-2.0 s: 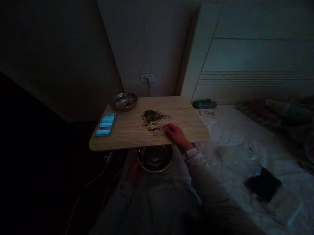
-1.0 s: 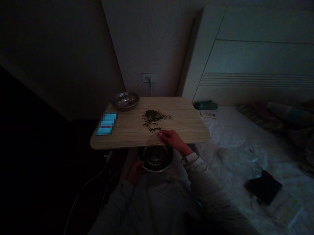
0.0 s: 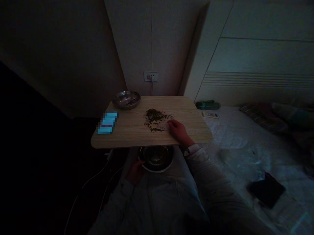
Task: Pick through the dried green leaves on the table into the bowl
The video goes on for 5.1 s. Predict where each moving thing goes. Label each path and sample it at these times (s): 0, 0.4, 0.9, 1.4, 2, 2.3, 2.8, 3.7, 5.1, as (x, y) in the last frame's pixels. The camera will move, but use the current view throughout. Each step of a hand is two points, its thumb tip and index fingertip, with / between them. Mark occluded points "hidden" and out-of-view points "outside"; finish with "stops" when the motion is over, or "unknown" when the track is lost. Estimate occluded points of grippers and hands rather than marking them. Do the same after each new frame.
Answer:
clear plastic scraper: (164, 125) (162, 129) (163, 130) (166, 131) (162, 131) (160, 131) (156, 134) (156, 138) (167, 130)
right hand: (169, 124)/(166, 124) (168, 126)/(165, 127) (169, 128)/(167, 129) (171, 129)/(170, 131) (167, 129)/(165, 130) (164, 128)/(162, 129) (161, 132)/(159, 132) (160, 136)/(159, 137) (172, 128)/(170, 130)

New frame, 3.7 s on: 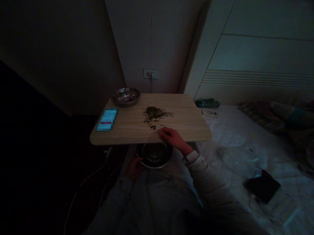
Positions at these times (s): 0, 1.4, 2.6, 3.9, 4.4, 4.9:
clear plastic scraper: (156, 136) (166, 127) (166, 128) (171, 126) (170, 128) (168, 131)
right hand: (160, 133)/(159, 135) (172, 126)/(170, 127) (172, 126)/(170, 128) (177, 124)/(176, 126) (176, 126)/(174, 128) (174, 128)/(173, 131)

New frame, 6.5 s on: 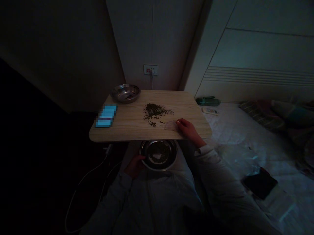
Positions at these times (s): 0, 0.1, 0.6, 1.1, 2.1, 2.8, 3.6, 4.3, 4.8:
clear plastic scraper: (171, 125) (170, 127) (168, 131) (163, 132) (162, 120) (162, 126) (159, 128) stops
round steel bowl: (158, 154) (159, 154) (158, 153) (158, 153) (154, 150) stops
left hand: (146, 157)/(147, 150) (146, 157)/(147, 149) (146, 156)/(147, 149) (146, 156)/(148, 149) (143, 154)/(143, 147) stops
right hand: (177, 123)/(175, 125) (177, 123)/(175, 126) (174, 127)/(172, 130) (169, 130)/(167, 132) (165, 120)/(164, 120) (166, 124)/(165, 125) (165, 125)/(164, 127) (163, 125)/(161, 126) (162, 124)/(161, 125)

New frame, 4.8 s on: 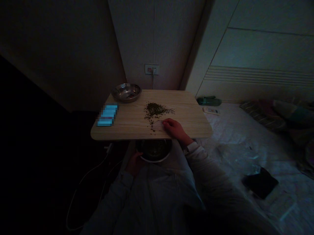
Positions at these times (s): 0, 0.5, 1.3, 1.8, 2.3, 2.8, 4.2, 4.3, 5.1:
clear plastic scraper: (158, 125) (158, 126) (162, 128) (159, 126) (154, 131) (153, 132) (153, 117) (154, 118) (163, 122)
right hand: (163, 123)/(162, 125) (163, 124)/(161, 125) (167, 125)/(167, 127) (164, 125)/(163, 127) (160, 129)/(158, 129) (159, 130)/(157, 131) (157, 114)/(156, 116) (157, 115)/(156, 116) (169, 120)/(169, 123)

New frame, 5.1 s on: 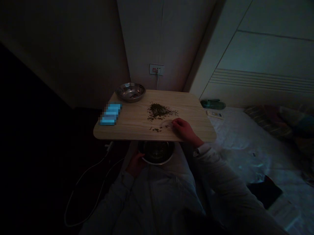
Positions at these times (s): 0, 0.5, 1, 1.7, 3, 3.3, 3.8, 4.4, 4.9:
clear plastic scraper: (167, 124) (166, 127) (164, 132) (167, 129) (163, 129) (163, 129) (163, 131) (161, 132) (161, 133)
right hand: (173, 122)/(172, 125) (172, 125)/(171, 128) (169, 130)/(168, 133) (173, 127)/(172, 130) (169, 126)/(168, 128) (169, 127)/(167, 128) (168, 128)/(167, 130) (167, 130)/(167, 132) (167, 130)/(166, 133)

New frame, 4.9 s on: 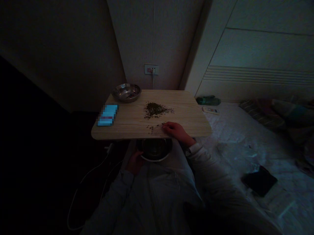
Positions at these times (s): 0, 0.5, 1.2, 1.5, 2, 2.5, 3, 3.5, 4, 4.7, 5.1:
clear plastic scraper: (158, 131) (159, 126) (156, 125) (157, 125) (157, 125) (156, 126) (153, 129) (161, 120) (163, 116) (154, 129) (155, 127)
round steel bowl: (155, 148) (154, 147) (155, 147) (154, 147) (154, 148) (154, 147) (155, 148) (152, 148) (154, 148) (149, 147) (148, 147)
left hand: (144, 151)/(143, 145) (144, 152)/(143, 145) (143, 151)/(143, 145) (143, 152)/(142, 145) (143, 152)/(143, 145) (143, 152)/(142, 146) (143, 152)/(143, 145) (142, 152)/(141, 145) (144, 152)/(143, 144) (140, 150)/(138, 142) (138, 151)/(136, 143)
right hand: (163, 127)/(162, 130) (164, 124)/(163, 126) (163, 122)/(160, 122) (162, 122)/(160, 123) (162, 122)/(160, 123) (162, 123)/(160, 124) (158, 125)/(157, 127) (166, 117)/(164, 120) (169, 115)/(167, 116) (156, 130)/(157, 129) (158, 128)/(159, 127)

